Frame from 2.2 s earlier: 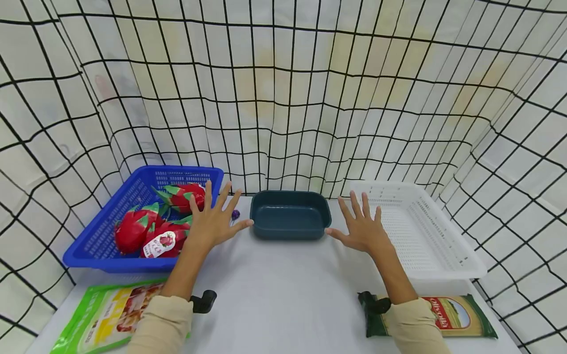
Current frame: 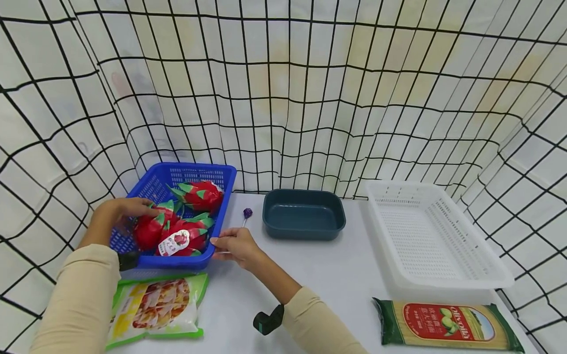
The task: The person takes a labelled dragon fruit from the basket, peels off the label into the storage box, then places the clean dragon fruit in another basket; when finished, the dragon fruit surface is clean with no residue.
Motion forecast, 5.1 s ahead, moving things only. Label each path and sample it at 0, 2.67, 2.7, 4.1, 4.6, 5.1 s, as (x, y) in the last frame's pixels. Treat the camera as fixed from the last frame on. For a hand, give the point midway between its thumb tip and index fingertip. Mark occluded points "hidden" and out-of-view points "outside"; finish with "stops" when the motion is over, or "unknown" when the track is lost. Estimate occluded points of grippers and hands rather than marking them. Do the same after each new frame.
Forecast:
red dragon fruit with green tips: hidden (153, 225) (153, 225) (149, 215) (154, 208) (198, 237)
right hand: (204, 237) (204, 237) (204, 237) (204, 237) (215, 234) (251, 238)

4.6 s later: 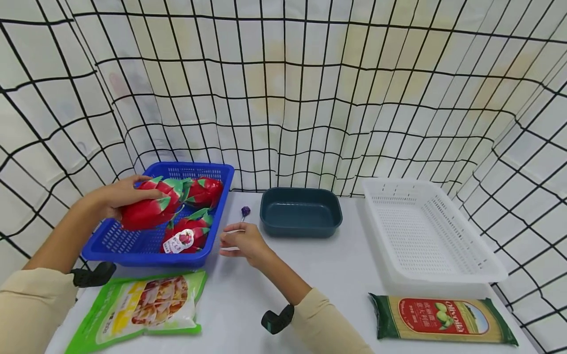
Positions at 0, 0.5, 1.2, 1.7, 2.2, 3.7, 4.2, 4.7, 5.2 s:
red dragon fruit with green tips: (152, 206) (195, 234) (256, 274) (272, 279) (291, 271) stops
right hand: (212, 232) (248, 235) (290, 249) (295, 257) (302, 253) (290, 273) (288, 270) (288, 272) (288, 276)

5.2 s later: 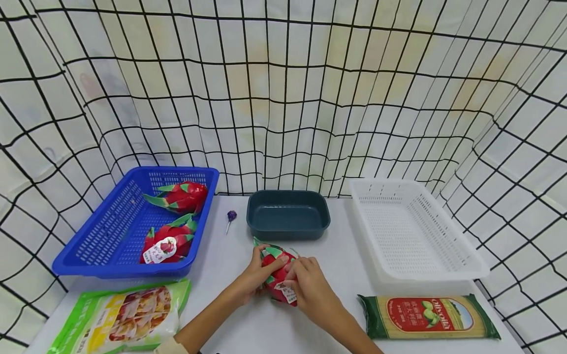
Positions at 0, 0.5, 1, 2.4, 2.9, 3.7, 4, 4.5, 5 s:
red dragon fruit with green tips: (278, 273) (278, 272) (284, 279) (273, 283) stops
white fruit label sticker: (288, 292) (286, 295) (290, 252) (269, 219) (266, 221) (270, 224) (270, 223) (267, 224) hidden
right hand: (276, 282) (278, 282) (284, 241) (262, 215) (260, 218) (262, 222) (262, 221) (259, 224) (254, 222)

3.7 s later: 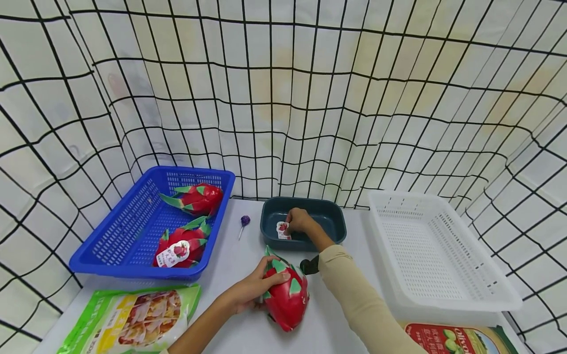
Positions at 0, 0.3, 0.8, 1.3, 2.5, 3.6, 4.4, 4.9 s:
right hand: (276, 229) (276, 227) (273, 231) (267, 228) (323, 192) (481, 250) (484, 260) (482, 259)

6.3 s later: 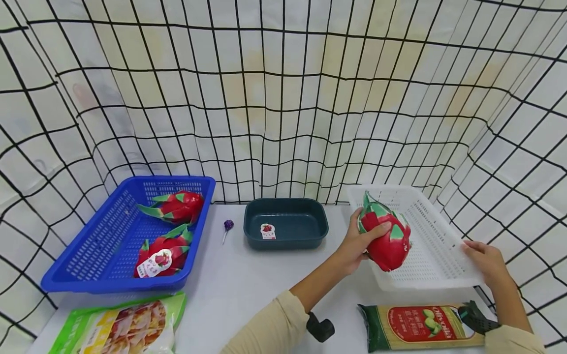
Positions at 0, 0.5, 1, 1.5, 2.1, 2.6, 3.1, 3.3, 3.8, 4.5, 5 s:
red dragon fruit with green tips: (386, 238) (411, 247) (418, 260) (419, 266) (416, 266) (417, 265) (412, 265) stops
left hand: (365, 217) (398, 223) (404, 259) (406, 265) (408, 255) (408, 251) (398, 253) (388, 251) (347, 252) (261, 219) (194, 197)
right hand: (452, 243) (452, 244) (452, 244) (452, 243) (453, 243) (452, 243) (453, 244) (453, 244) (453, 244) (424, 209) (309, 207)

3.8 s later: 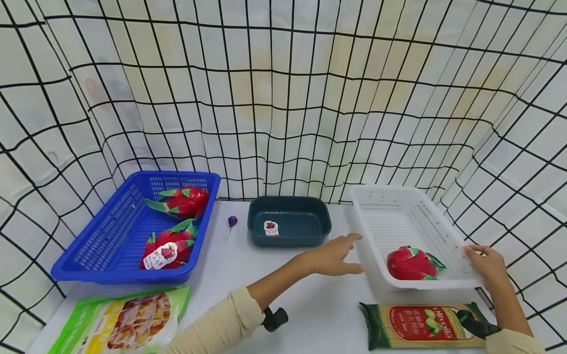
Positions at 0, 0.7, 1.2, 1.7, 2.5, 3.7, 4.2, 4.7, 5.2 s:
left hand: (350, 250) (266, 216) (200, 192) (169, 203) (163, 231) (161, 240) (160, 240) (154, 235) (152, 230)
right hand: (456, 246) (428, 210) (313, 205) (221, 241) (187, 246) (187, 248) (188, 247) (190, 245) (205, 240)

